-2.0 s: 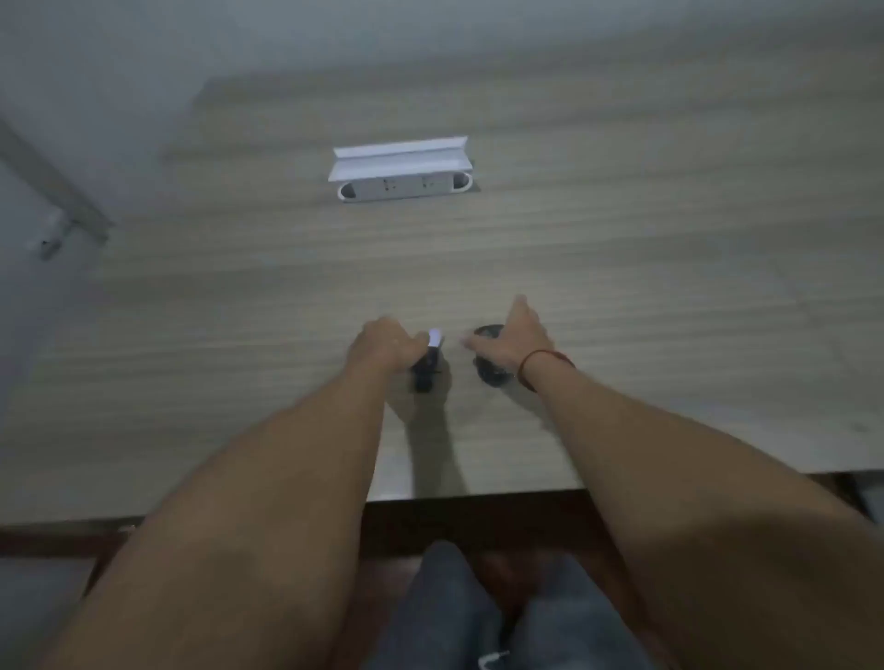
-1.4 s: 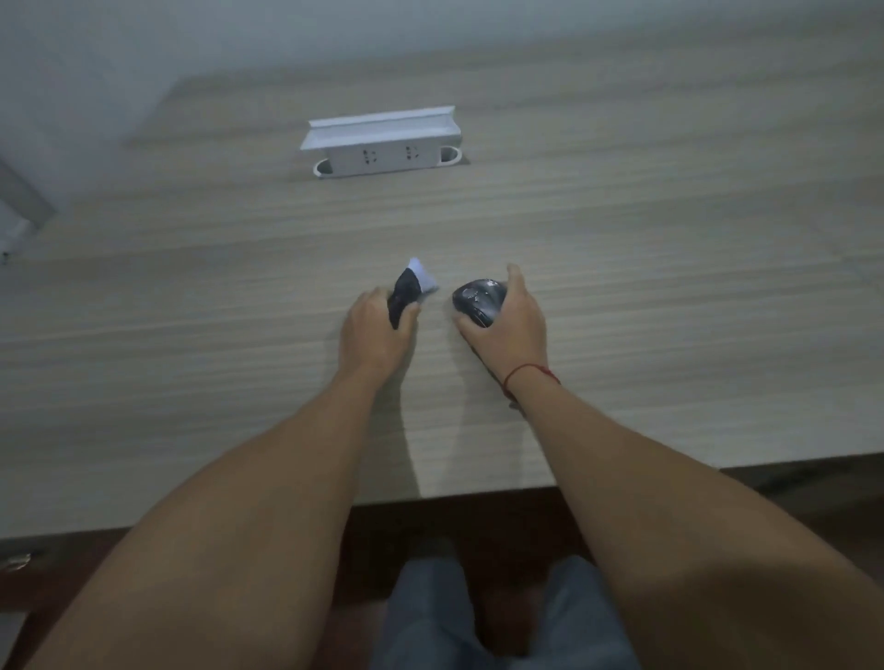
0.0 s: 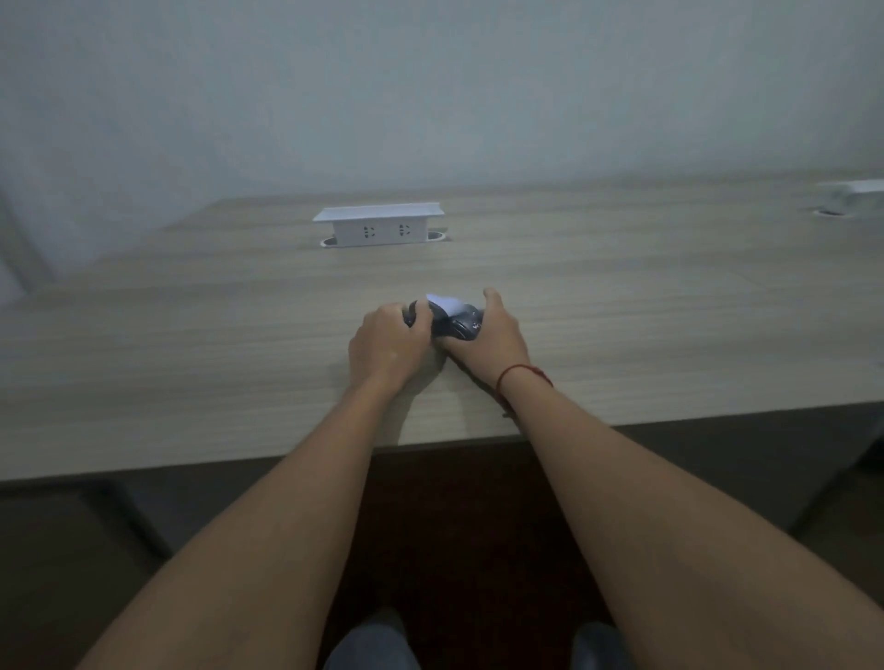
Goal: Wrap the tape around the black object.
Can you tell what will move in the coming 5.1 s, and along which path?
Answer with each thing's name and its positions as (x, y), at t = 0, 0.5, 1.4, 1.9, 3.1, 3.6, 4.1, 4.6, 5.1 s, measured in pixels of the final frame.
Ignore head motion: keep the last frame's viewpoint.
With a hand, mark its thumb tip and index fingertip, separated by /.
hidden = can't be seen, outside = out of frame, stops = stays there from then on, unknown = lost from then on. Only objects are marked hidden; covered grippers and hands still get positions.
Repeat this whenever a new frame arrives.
black-handled brush with white bristles: (430, 316) (422, 303) (425, 309) (441, 310) (421, 305) (413, 313) (420, 298) (414, 293) (426, 317)
left hand: (419, 298)/(409, 339) (420, 291)/(411, 322) (406, 277)/(399, 304) (426, 277)/(413, 304) (399, 278)/(395, 306) (393, 281)/(387, 306) (401, 271)/(394, 297) (392, 266)/(388, 294) (399, 296)/(399, 321)
right hand: (439, 338)/(485, 289) (443, 340)/(493, 286) (444, 342)/(488, 284) (450, 342)/(487, 285) (449, 342)/(481, 297) (450, 343)/(483, 295) (442, 341)/(477, 300) (454, 306)/(489, 296) (465, 309)/(486, 291)

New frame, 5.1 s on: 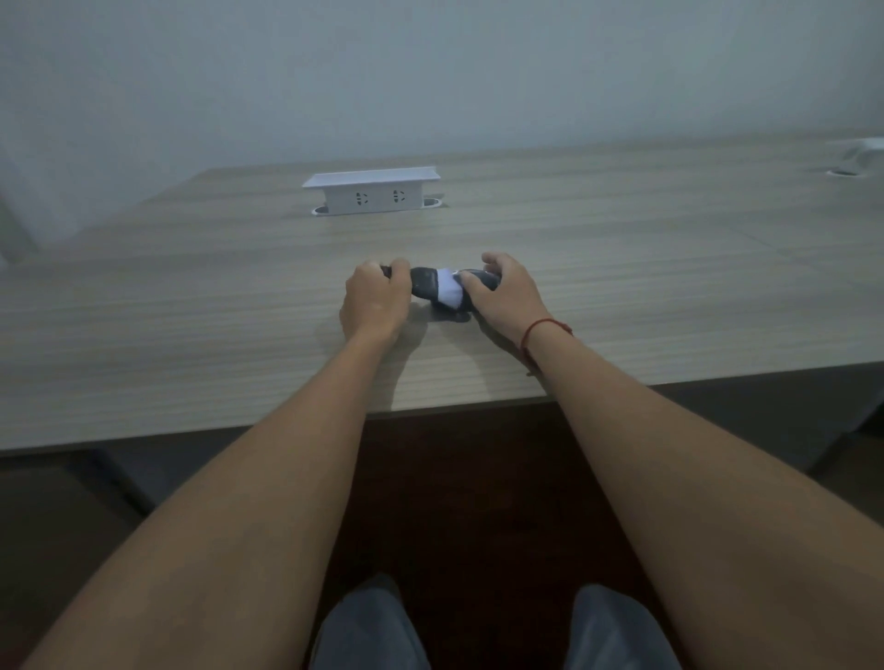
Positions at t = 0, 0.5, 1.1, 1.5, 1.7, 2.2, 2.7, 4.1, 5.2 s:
black-handled brush with white bristles: (421, 282) (401, 284) (417, 274) (415, 285) (421, 285) (409, 282) (407, 269) (419, 272) (419, 285)
left hand: (392, 260)/(393, 286) (369, 255)/(366, 279) (386, 244)/(383, 274) (386, 259)/(384, 279) (399, 256)/(394, 277) (386, 234)/(389, 268) (381, 233)/(381, 257) (389, 237)/(402, 265) (391, 240)/(394, 261)
right hand: (461, 272)/(483, 254) (465, 276)/(489, 253) (460, 278)/(493, 248) (476, 271)/(494, 248) (468, 271)/(493, 250) (449, 286)/(474, 253) (458, 270)/(480, 257) (460, 276)/(465, 258) (459, 279)/(459, 260)

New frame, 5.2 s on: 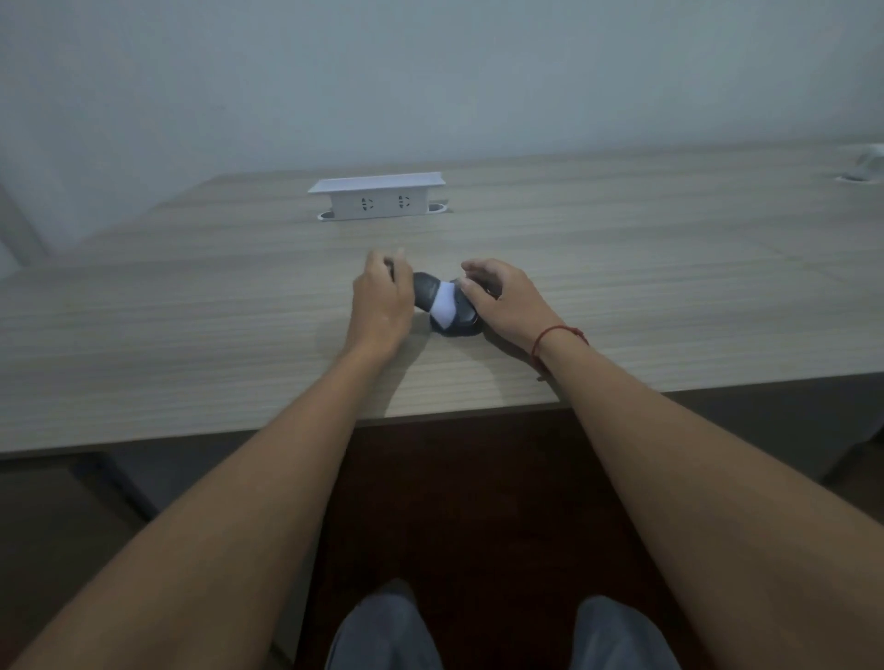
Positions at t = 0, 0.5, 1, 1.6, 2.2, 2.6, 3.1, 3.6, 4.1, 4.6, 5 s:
black-handled brush with white bristles: (423, 290) (395, 280) (405, 277) (424, 274) (401, 271) (405, 270) (412, 274) (400, 277) (415, 303) (424, 304) (428, 295)
left hand: (395, 245)/(398, 266) (361, 245)/(365, 264) (375, 240)/(380, 262) (395, 231)/(399, 253) (368, 231)/(366, 249) (377, 226)/(375, 246) (391, 231)/(384, 247) (374, 243)/(384, 268) (393, 266)/(393, 290) (404, 264)/(406, 285) (407, 260)/(416, 289)
right hand: (463, 284)/(463, 265) (419, 317)/(464, 280) (436, 311)/(466, 270) (444, 323)/(461, 279) (444, 325)/(469, 265) (444, 326)/(468, 267) (440, 327)/(466, 269) (444, 326)/(467, 269) (457, 285)/(462, 271) stops

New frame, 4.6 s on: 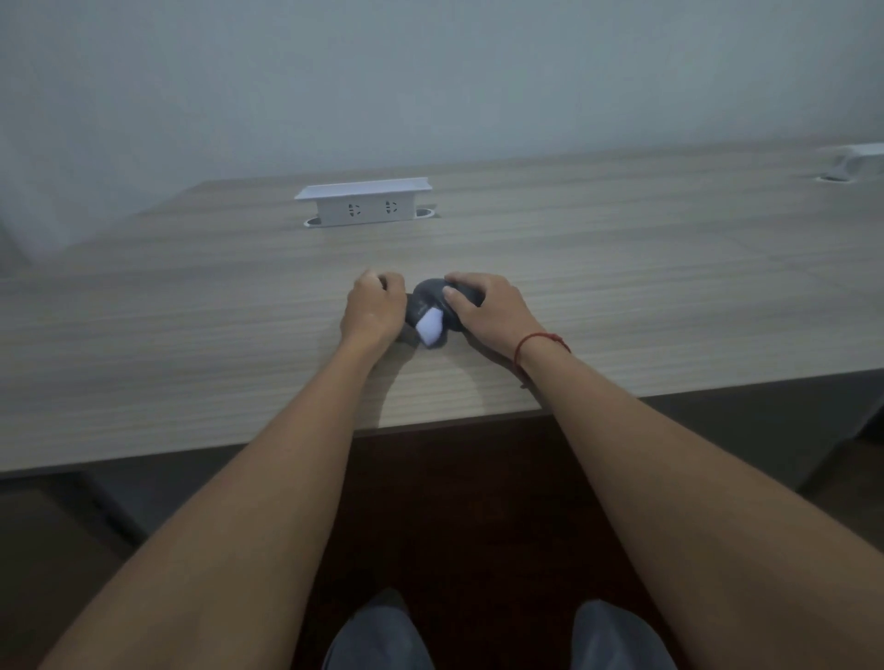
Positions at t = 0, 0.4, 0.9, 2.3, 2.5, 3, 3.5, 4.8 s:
black-handled brush with white bristles: (412, 311) (415, 302) (403, 300) (399, 291) (401, 290) (407, 297) (394, 288) (418, 281)
black computer mouse: (449, 303) (451, 303) (451, 304) (467, 306) (467, 304) (459, 313) (463, 309) (453, 311)
left hand: (390, 271)/(393, 292) (393, 267)/(403, 296) (365, 270)/(364, 286) (365, 249)/(362, 272) (370, 250)/(369, 273) (375, 257)/(374, 280) (348, 253)/(360, 275) (399, 254)/(395, 269)
right hand: (447, 289)/(446, 276) (448, 289)/(444, 278) (451, 286)/(447, 278) (454, 316)/(467, 271) (443, 296)/(466, 278) (452, 298)/(438, 287) (440, 294)/(477, 295) (420, 316)/(454, 284)

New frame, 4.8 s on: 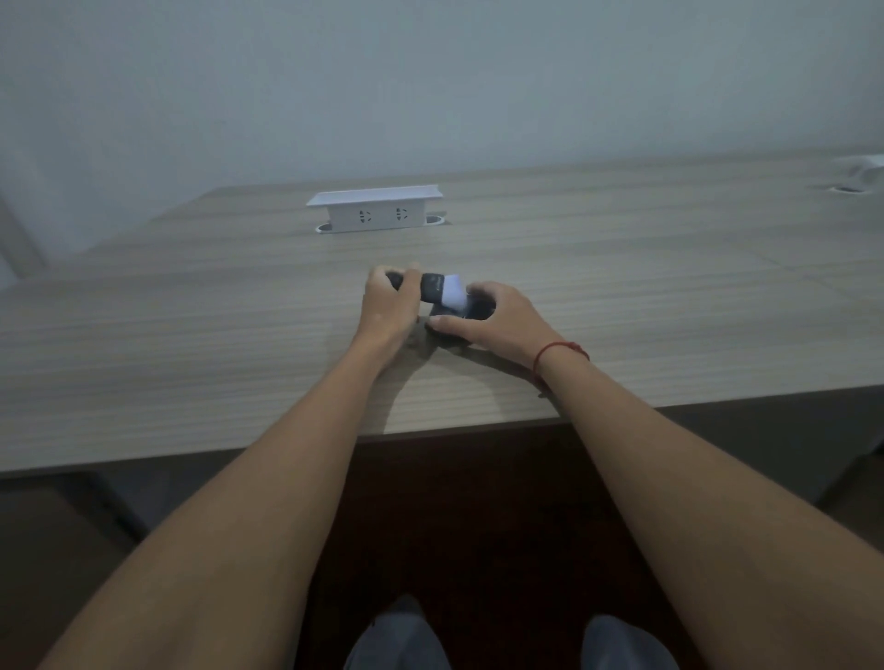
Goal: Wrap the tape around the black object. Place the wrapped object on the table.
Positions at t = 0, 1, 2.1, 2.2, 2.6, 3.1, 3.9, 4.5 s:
black-handled brush with white bristles: (428, 287) (399, 299) (421, 297) (418, 304) (421, 301) (435, 294) (429, 258) (411, 286)
left hand: (410, 260)/(406, 275) (382, 275)/(375, 284) (406, 273)/(398, 279) (412, 283)/(412, 296) (414, 289)/(410, 298) (426, 271)/(423, 278) (418, 234)/(407, 245) (422, 283)/(397, 277)
right hand: (430, 322)/(464, 291) (432, 327)/(466, 286) (455, 311)/(466, 287) (453, 311)/(465, 293) (483, 282)/(481, 317) (480, 271)/(464, 313) (445, 320)/(472, 310) (447, 317)/(471, 311)

